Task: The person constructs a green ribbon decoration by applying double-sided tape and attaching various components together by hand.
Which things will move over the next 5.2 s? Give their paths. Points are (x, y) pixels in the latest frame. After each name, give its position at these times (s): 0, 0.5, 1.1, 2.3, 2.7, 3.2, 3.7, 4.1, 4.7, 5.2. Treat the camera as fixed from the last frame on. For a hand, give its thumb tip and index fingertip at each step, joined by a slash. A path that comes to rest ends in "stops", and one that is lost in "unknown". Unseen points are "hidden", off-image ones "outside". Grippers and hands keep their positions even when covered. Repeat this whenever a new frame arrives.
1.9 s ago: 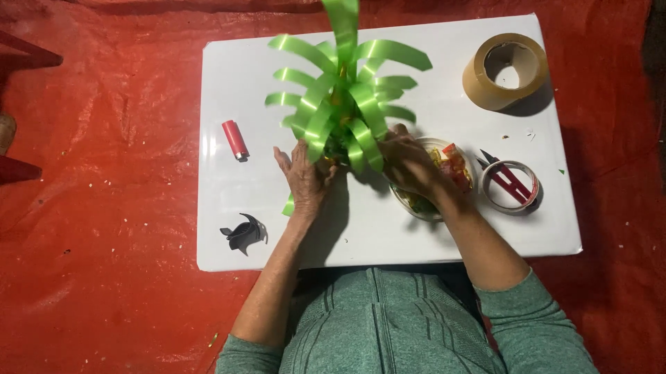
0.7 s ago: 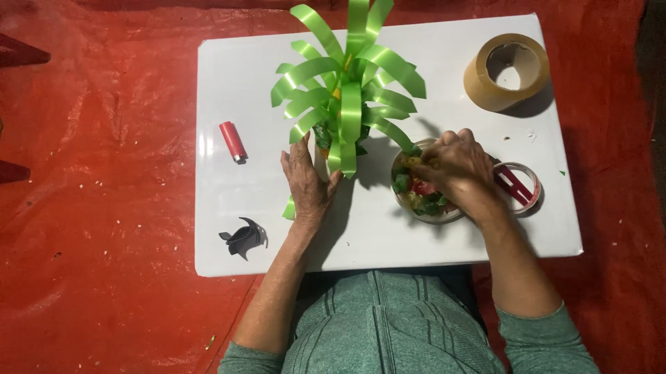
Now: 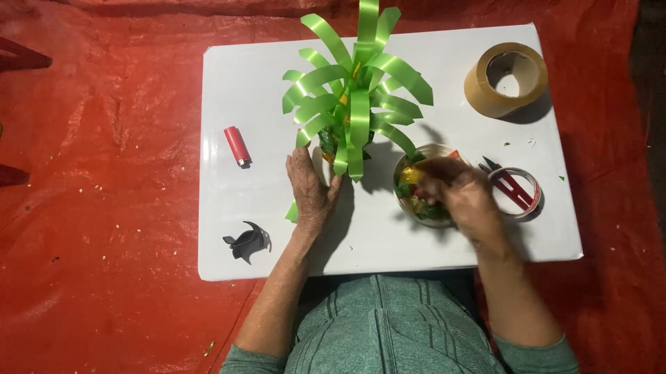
round bowl of colorful candies: (432, 185) (446, 173) (459, 155) stops
yellow wrapped candy: (412, 177) (390, 203) (380, 170) hidden hidden hidden hidden hidden hidden hidden
left hand: (339, 174)/(303, 146) (327, 173)/(300, 141) (349, 169)/(314, 139) (347, 168)/(306, 138) (346, 168)/(304, 136) (348, 169)/(305, 137) (349, 166)/(319, 136) (349, 168)/(318, 136) (349, 163)/(314, 132) (345, 162)/(324, 136)
right hand: (419, 182)/(415, 170) (397, 212)/(395, 203) (382, 174)/(382, 160) (359, 162)/(357, 158) (361, 159)/(357, 155) (356, 159)/(357, 144) (351, 163)/(355, 144) (360, 164)/(371, 134) (358, 168)/(369, 140) (357, 178)/(369, 146)

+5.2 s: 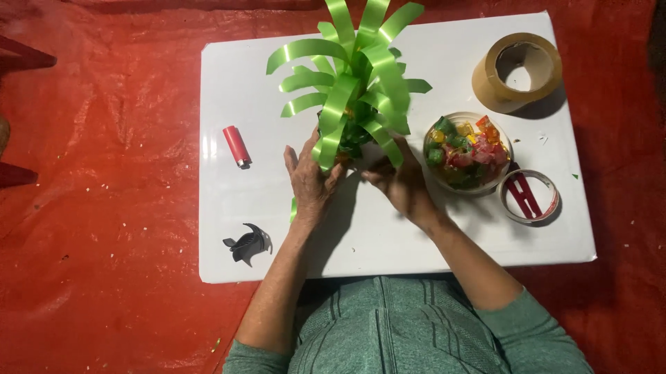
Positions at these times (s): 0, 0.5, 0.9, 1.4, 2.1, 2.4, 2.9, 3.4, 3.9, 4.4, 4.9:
left hand: (347, 160)/(325, 134) (347, 160)/(337, 140) (356, 160)/(325, 124) stops
right hand: (359, 177)/(372, 145) (512, 120)/(509, 108) (438, 133)/(446, 134) (441, 130)/(450, 133) (387, 159)/(381, 157) (367, 152)/(367, 152) (360, 150)/(363, 149) (356, 151)/(363, 150) (356, 152)/(361, 151) (354, 152)/(363, 148) (355, 153)/(364, 146)

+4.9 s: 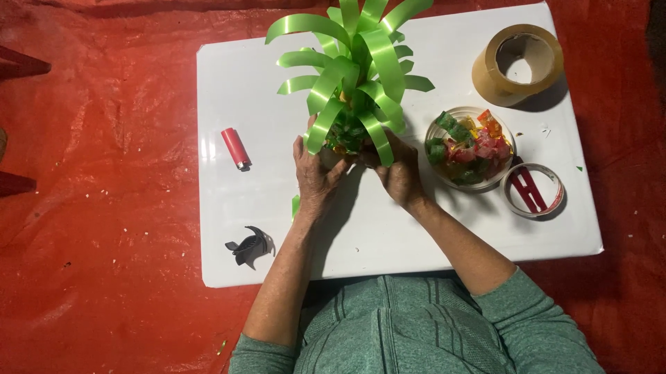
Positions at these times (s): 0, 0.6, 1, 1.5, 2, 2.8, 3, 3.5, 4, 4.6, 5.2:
yellow wrapped candy: hidden hidden hidden hidden (470, 124) (467, 124) (467, 119) (384, 162) hidden hidden hidden
left hand: (356, 157)/(322, 123) (364, 158)/(321, 120) (351, 164)/(310, 119) (348, 167)/(309, 123) (354, 163)/(314, 120) (355, 164)/(320, 120) (347, 157)/(318, 119) (348, 167)/(319, 122) (348, 171)/(313, 122) (349, 170)/(312, 121) (349, 164)/(311, 121)
right hand: (355, 152)/(364, 144) (364, 149)/(363, 135) (372, 150)/(370, 125) (447, 142)/(438, 127) (477, 124)/(468, 117) (470, 120)/(467, 118) (468, 119)/(464, 112) (386, 165)/(379, 162) (373, 152)/(370, 143) (371, 151)/(373, 142) (374, 150)/(369, 146)

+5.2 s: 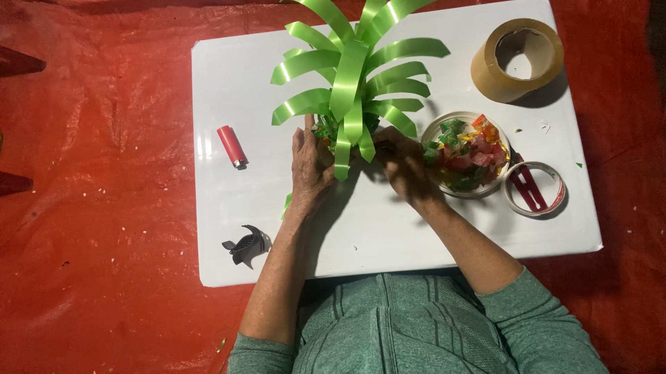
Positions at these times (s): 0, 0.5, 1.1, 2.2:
left hand: (346, 161)/(307, 118) (350, 155)/(307, 114) (353, 160)/(310, 108) (370, 149)/(334, 121)
right hand: (371, 147)/(365, 144) (363, 148)/(362, 147) (364, 149)/(359, 150) (573, 142)/(581, 132)

